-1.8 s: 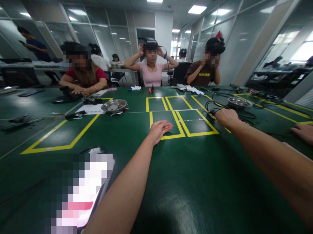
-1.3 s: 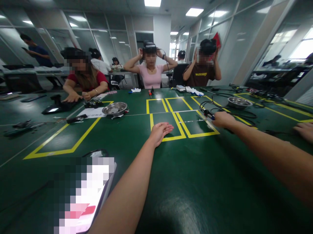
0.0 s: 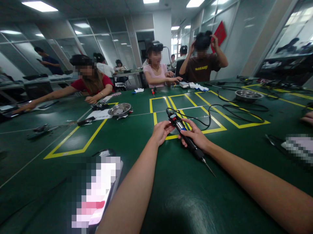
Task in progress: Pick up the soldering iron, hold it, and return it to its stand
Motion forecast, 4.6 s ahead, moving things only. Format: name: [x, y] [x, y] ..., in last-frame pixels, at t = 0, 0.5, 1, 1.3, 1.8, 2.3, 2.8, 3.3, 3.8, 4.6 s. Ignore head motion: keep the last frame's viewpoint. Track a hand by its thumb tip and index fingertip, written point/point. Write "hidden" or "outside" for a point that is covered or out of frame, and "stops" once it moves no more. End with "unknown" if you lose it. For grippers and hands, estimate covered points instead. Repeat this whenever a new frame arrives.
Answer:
black corded soldering iron (screwdriver-like tool): [188, 139] [189, 139] [189, 137] [189, 138] [189, 137] [188, 137] [189, 138] [189, 138] [188, 137] [232, 111]
right hand: [182, 131]/[182, 119] [183, 130]/[183, 119] [184, 130]/[184, 118] [184, 130]/[184, 119] [184, 130]/[184, 119] [184, 131]/[184, 119] [184, 131]/[183, 119] [184, 131]/[183, 119] [184, 132]/[182, 120] [226, 112]/[225, 103]

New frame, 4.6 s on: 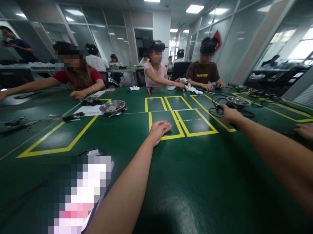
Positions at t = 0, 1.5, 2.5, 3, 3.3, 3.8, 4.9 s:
black corded soldering iron (screwdriver-like tool): [225, 116] [218, 109] [183, 139] [184, 138] [184, 138] [184, 138] [185, 140]
right hand: [219, 116]/[219, 107] [210, 112]/[212, 102] [178, 133]/[178, 121] [180, 132]/[179, 121] [181, 131]/[180, 120] [181, 132]/[180, 120] [181, 134]/[179, 121]

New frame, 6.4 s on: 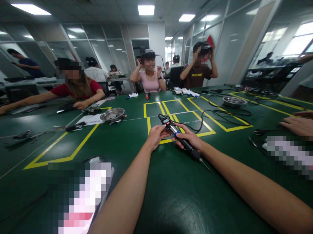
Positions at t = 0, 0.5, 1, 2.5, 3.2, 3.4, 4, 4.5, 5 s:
black corded soldering iron (screwdriver-like tool): [181, 140] [203, 126] [228, 113] [181, 138] [180, 141] [180, 140] [179, 141] [178, 141] hidden
right hand: [178, 135]/[175, 124] [197, 121]/[201, 113] [223, 116]/[220, 107] [174, 132]/[175, 121] [174, 135]/[174, 123] [175, 135]/[175, 123] [175, 136]/[174, 124] [172, 136]/[173, 124] unknown

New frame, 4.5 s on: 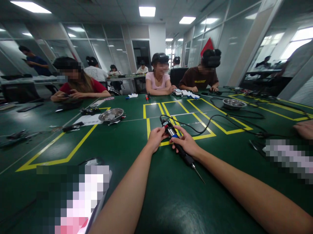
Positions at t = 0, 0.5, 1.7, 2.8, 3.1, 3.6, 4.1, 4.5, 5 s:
black corded soldering iron (screwdriver-like tool): [178, 144] hidden [192, 132] [178, 144] stops

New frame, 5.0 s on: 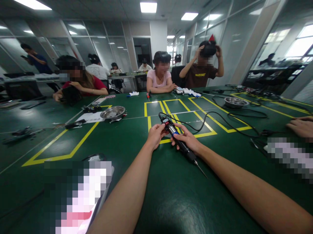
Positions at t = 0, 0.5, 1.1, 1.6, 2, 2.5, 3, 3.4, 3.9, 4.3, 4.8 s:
black corded soldering iron (screwdriver-like tool): [179, 140] [202, 123] [216, 118] [217, 119] [183, 136] [182, 139] [181, 140] [183, 138] [226, 113] [217, 117] [189, 134]
left hand: [165, 124]/[163, 127] [166, 126]/[166, 125] [167, 128]/[166, 124] [168, 129]/[169, 125] [171, 126]/[166, 122] [170, 126]/[168, 125] [167, 125]/[167, 128] [168, 126]/[164, 123] [169, 130]/[167, 126] [171, 130]/[169, 128] [173, 128]/[168, 123]
right hand: [175, 136]/[174, 124] [196, 118]/[201, 111] [218, 119]/[210, 117] [209, 119]/[207, 110] [179, 131]/[179, 121] [180, 135]/[180, 123] [179, 136]/[178, 124] [178, 134]/[179, 123] [219, 112]/[216, 107] [220, 120]/[212, 116] [182, 129]/[182, 119]

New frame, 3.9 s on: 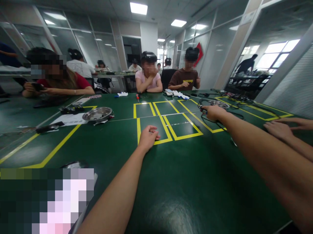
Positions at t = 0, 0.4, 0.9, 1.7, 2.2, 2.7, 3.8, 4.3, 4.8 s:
black corded soldering iron (screwdriver-like tool): [210, 116] [203, 120] [177, 136] [176, 140] [176, 142] [176, 144] [191, 129] [202, 120] [201, 120]
right hand: [204, 115]/[202, 110] [206, 122]/[199, 118] [171, 132]/[171, 121] [173, 137]/[170, 125] [172, 138]/[169, 126] [172, 140]/[169, 127] [184, 125]/[188, 116] [202, 121]/[198, 120] [203, 121]/[199, 117]

